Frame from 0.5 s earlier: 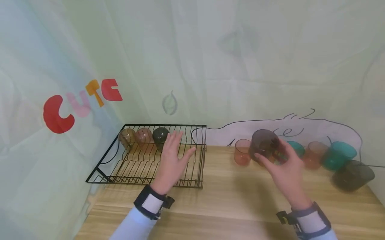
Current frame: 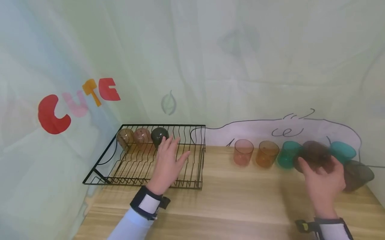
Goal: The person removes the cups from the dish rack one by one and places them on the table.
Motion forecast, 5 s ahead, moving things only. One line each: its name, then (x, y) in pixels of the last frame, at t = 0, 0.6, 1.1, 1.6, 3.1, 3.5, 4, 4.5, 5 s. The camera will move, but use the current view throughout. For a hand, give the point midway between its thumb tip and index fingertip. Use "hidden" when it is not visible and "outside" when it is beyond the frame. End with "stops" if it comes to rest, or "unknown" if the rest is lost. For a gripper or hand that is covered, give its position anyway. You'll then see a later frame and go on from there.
dark gray translucent cup: (313, 158) (322, 171) (324, 172) (324, 173) (321, 175) stops
left hand: (178, 145) (178, 148) (177, 150) (176, 151) (159, 134) stops
right hand: (305, 156) (316, 169) (318, 171) (319, 172) (242, 158) (218, 169) (214, 173) stops

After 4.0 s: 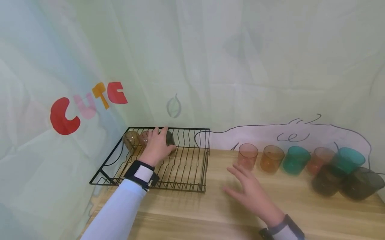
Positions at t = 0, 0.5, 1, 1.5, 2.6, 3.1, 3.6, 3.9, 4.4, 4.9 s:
dark gray translucent cup: (168, 140) (168, 141) (169, 144) (169, 148) (182, 145) (196, 145) (210, 149) (218, 153) (222, 154) (224, 155)
left hand: (164, 136) (165, 138) (165, 138) (164, 141) (174, 139) (185, 142) (193, 148) (201, 151) (209, 154) (212, 158)
right hand: (217, 176) (218, 177) (218, 178) (217, 178) (221, 172) (223, 170) (223, 164) (223, 161) (228, 157) (226, 154)

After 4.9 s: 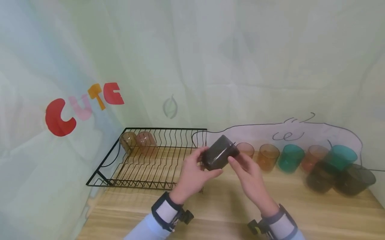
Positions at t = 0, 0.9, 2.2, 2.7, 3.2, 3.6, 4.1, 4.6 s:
dark gray translucent cup: (220, 153) (224, 157) (257, 154) (285, 163) (296, 171) stops
left hand: (209, 157) (217, 164) (192, 149) (183, 148) (182, 149) (182, 150) (182, 151) (176, 149)
right hand: (222, 153) (218, 156) (248, 154) (276, 161) (287, 168) (289, 170) stops

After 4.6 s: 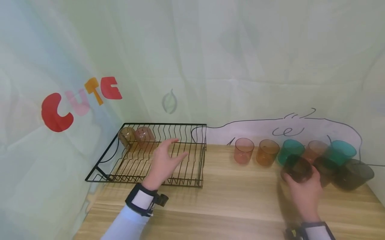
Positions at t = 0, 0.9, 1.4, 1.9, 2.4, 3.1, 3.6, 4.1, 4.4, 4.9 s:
pink translucent cup: (145, 137) (145, 137) (145, 137) (145, 137) (149, 137) (149, 137) (154, 135) (172, 131) (190, 130) (214, 139)
left hand: (176, 144) (147, 132) (146, 131) (147, 128) (146, 131) (147, 136) (149, 131) (165, 125) (175, 125) (196, 136)
right hand: (290, 168) (272, 158) (235, 169) (224, 173) (225, 173) (226, 172) (228, 168) (233, 161) (234, 159) (228, 157)

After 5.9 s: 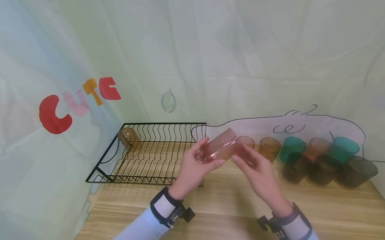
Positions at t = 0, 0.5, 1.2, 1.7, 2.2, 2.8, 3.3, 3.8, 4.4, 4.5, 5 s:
pink translucent cup: (221, 147) (223, 149) (224, 153) (226, 156) (244, 156) (270, 164) (273, 167) stops
left hand: (209, 147) (215, 155) (219, 161) (220, 163) (208, 151) (191, 142) (190, 143) (189, 144) (176, 141) (171, 140) (145, 131)
right hand: (229, 149) (225, 148) (220, 151) (221, 153) (238, 155) (263, 162) (266, 162) (267, 164) (269, 161) (269, 161) (264, 157)

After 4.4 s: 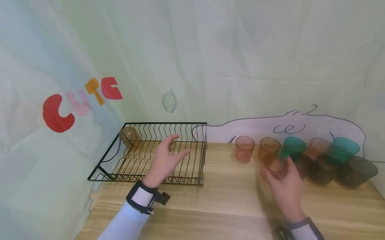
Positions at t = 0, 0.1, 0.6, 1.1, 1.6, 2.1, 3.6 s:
amber translucent cup: (130, 137) (130, 137) (130, 137) (130, 137) (130, 137) (133, 135) (168, 134)
left hand: (177, 141) (172, 139) (147, 131) (132, 127) (128, 129) (130, 128) (161, 129)
right hand: (268, 161) (268, 160) (264, 157) (226, 167) (222, 175) (223, 173) (228, 165)

